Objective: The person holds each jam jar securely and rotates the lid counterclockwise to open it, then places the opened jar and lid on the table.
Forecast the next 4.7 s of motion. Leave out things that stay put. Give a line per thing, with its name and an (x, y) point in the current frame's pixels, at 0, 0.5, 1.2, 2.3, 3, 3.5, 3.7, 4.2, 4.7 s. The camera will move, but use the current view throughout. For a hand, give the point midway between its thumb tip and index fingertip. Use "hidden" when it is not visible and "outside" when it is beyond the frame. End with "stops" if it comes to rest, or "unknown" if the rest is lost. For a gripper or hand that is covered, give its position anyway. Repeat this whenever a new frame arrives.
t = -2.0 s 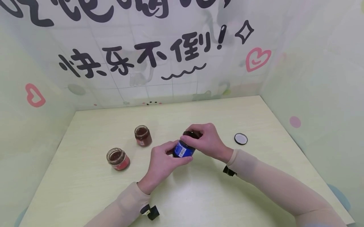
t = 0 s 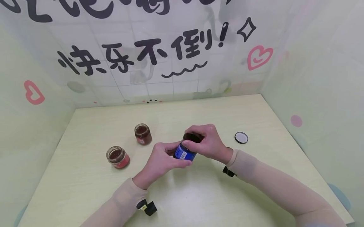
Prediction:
glass jam jar with blue label: (186, 151) (185, 149) (181, 149) (182, 156) (182, 156) (180, 154) (180, 155) stops
black jar lid with white inside: (193, 137) (191, 137) (186, 137) (187, 143) (187, 144) (185, 140) (186, 143) (187, 145) (187, 146)
left hand: (184, 153) (184, 150) (180, 150) (181, 157) (181, 158) (180, 155) (181, 156) stops
right hand: (178, 141) (177, 140) (176, 138) (177, 146) (175, 148) (175, 140) (177, 144) (177, 147) (177, 149)

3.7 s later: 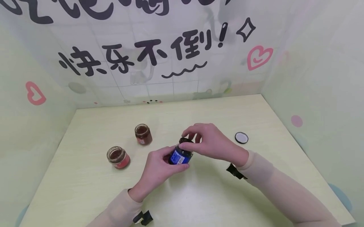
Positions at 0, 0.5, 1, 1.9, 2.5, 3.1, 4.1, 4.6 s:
glass jam jar with blue label: (180, 155) (180, 157) (179, 158) (180, 159) (180, 160) (180, 162) (179, 163) (178, 164)
black jar lid with white inside: (186, 143) (186, 145) (186, 146) (188, 148) (188, 148) (190, 151) (188, 152) (188, 153)
left hand: (181, 156) (181, 158) (180, 159) (181, 161) (181, 161) (181, 163) (179, 165) (179, 166)
right hand: (176, 144) (177, 147) (177, 149) (179, 150) (178, 148) (179, 152) (178, 155) (179, 157)

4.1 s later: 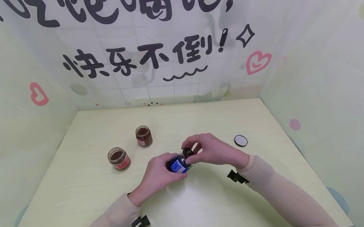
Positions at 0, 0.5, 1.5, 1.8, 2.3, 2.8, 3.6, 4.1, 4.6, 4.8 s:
glass jam jar with blue label: (179, 164) (179, 165) (179, 165) (178, 165) (177, 166) (172, 163) (158, 164) (149, 163) (147, 162) (146, 162)
black jar lid with white inside: (189, 153) (189, 154) (190, 155) (189, 156) (188, 156) (190, 154) (203, 149) (213, 145) stops
left hand: (179, 166) (179, 167) (179, 167) (179, 166) (177, 168) (170, 165) (157, 165) (150, 164) (147, 163) (146, 163)
right hand: (179, 156) (180, 158) (179, 156) (178, 158) (178, 160) (181, 157) (199, 150) (208, 146) (207, 142) (205, 144)

